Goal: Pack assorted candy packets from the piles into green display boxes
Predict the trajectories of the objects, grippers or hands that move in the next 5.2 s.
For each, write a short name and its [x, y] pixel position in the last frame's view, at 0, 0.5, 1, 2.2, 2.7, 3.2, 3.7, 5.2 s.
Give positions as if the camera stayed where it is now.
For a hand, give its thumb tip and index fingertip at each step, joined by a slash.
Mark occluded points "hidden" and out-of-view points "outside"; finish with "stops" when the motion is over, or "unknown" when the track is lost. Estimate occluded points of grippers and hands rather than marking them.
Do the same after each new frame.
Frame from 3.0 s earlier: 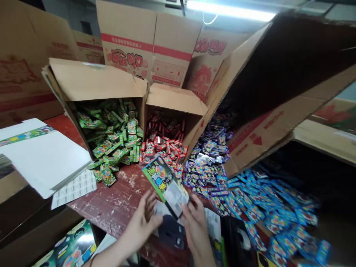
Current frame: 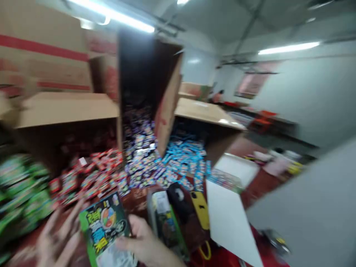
green display box: [107, 234] hidden hidden [165, 240] [149, 255] [150, 265] [146, 237] [129, 234]
small colourful card: hidden [219, 177] [224, 187] [171, 212] [162, 214] hidden hidden hidden
right hand: [114, 248]/[114, 224] [233, 181]/[231, 173] [216, 182]/[212, 178] [169, 213]/[174, 218] [165, 216]/[161, 211] [163, 208]/[159, 217] [155, 206]/[162, 211] [154, 173]/[156, 178]

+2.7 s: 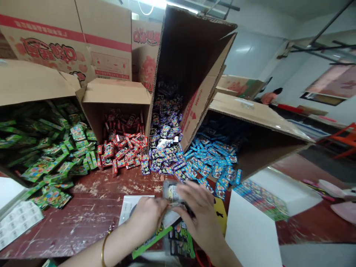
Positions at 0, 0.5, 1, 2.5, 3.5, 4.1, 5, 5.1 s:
green display box: [157, 231] [157, 238] [156, 215] [142, 206] [125, 225] [114, 181] [123, 212] [124, 213]
blue candy packet: hidden hidden hidden hidden [154, 173] [139, 207] [166, 191] [166, 193]
left hand: [167, 204]/[166, 211] [161, 211]/[156, 218] [163, 184]/[160, 194] [137, 194]/[136, 197] [132, 194]/[137, 193] [136, 181]/[140, 175] [121, 190]/[124, 191] [123, 190]/[125, 192]
right hand: [177, 205]/[174, 199] [177, 196]/[172, 202] [169, 192]/[174, 200] [172, 163]/[173, 169] [157, 173]/[163, 158] [140, 204]/[140, 199] [172, 187]/[174, 182] [173, 188]/[174, 181]

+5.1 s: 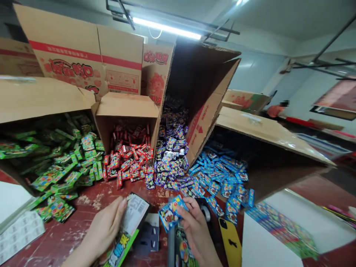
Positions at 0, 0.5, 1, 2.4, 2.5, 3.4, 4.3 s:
green display box: [126, 231] [131, 228] [125, 235] [109, 231] [113, 232] [121, 240] [100, 242]
blue candy packet: [172, 212] [173, 196] hidden hidden hidden hidden hidden
purple candy packet: hidden hidden hidden [165, 175] [160, 183] [153, 216] hidden
left hand: [127, 205]/[129, 207] [138, 205]/[140, 211] [141, 204]/[139, 216] [124, 198]/[126, 206] [128, 200]/[128, 209] [139, 205]/[135, 217] [107, 200]/[111, 209]
right hand: [179, 207]/[180, 198] [175, 201]/[180, 190] unknown

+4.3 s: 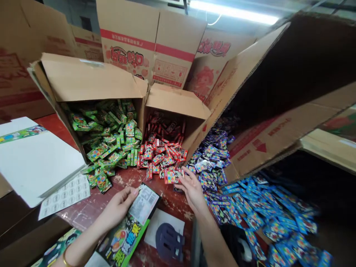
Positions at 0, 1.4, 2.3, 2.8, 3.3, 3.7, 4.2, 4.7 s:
green display box: [129, 226] [121, 217] [123, 220] [140, 216] [156, 213] outside outside outside
green candy packet: hidden [138, 152] [152, 173] [166, 182] [187, 194] [168, 210] [168, 223] [161, 230]
left hand: [139, 190]/[140, 198] [114, 199]/[119, 196] [119, 196]/[122, 194] unknown
right hand: [180, 175]/[181, 168] [138, 155]/[140, 149] [156, 186]/[153, 179] [190, 196]/[191, 188] [189, 200]/[192, 186] [174, 212]/[174, 200] [175, 223]/[174, 218] [163, 242]/[164, 229]

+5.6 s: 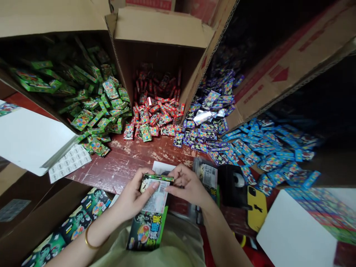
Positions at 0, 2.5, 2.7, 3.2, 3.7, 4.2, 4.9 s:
green display box: [149, 214] [113, 185] [112, 176] stops
round purple-grey plastic stand: hidden [167, 182] [173, 176] [188, 159] [188, 159] [188, 159] [188, 165]
white sticker sheet: [162, 168] [162, 168] [161, 175] [160, 182] [163, 184] [160, 177] [159, 177]
left hand: [154, 184]/[154, 176] [133, 156]/[129, 148] [159, 177]/[162, 161] [152, 173]/[149, 175] [150, 164]/[136, 175] [151, 167]/[145, 172] [153, 167]/[149, 171]
right hand: [166, 189]/[176, 181] [166, 191]/[166, 173] [171, 178]/[174, 163] [168, 170]/[166, 162] [176, 164]/[179, 173] [176, 164]/[179, 174] [186, 174]/[186, 167]

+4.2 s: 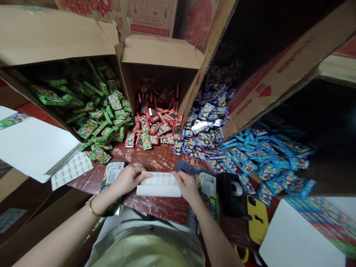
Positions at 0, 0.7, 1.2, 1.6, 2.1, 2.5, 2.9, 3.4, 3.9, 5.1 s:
green display box: [112, 185] [112, 185] [112, 185] [112, 185] [112, 185] [117, 192] [132, 226] [140, 229] [141, 227] [147, 179]
round purple-grey plastic stand: [186, 168] [186, 174] [159, 196] stops
left hand: [151, 175]/[145, 180] [153, 175]/[148, 179] [153, 177]/[147, 181] [154, 176]/[148, 179] [145, 181]/[142, 166] [115, 203]/[104, 193] [136, 200]/[131, 179] [154, 194]/[148, 185] [157, 192]/[149, 185] [131, 178]/[135, 170]
right hand: [175, 173]/[178, 183] [185, 182]/[185, 175] [168, 190]/[167, 183] [177, 176]/[177, 178] [189, 175]/[194, 163] [147, 175]/[157, 153] [145, 181]/[161, 157] [159, 177]/[168, 155] [160, 177]/[168, 159] unknown

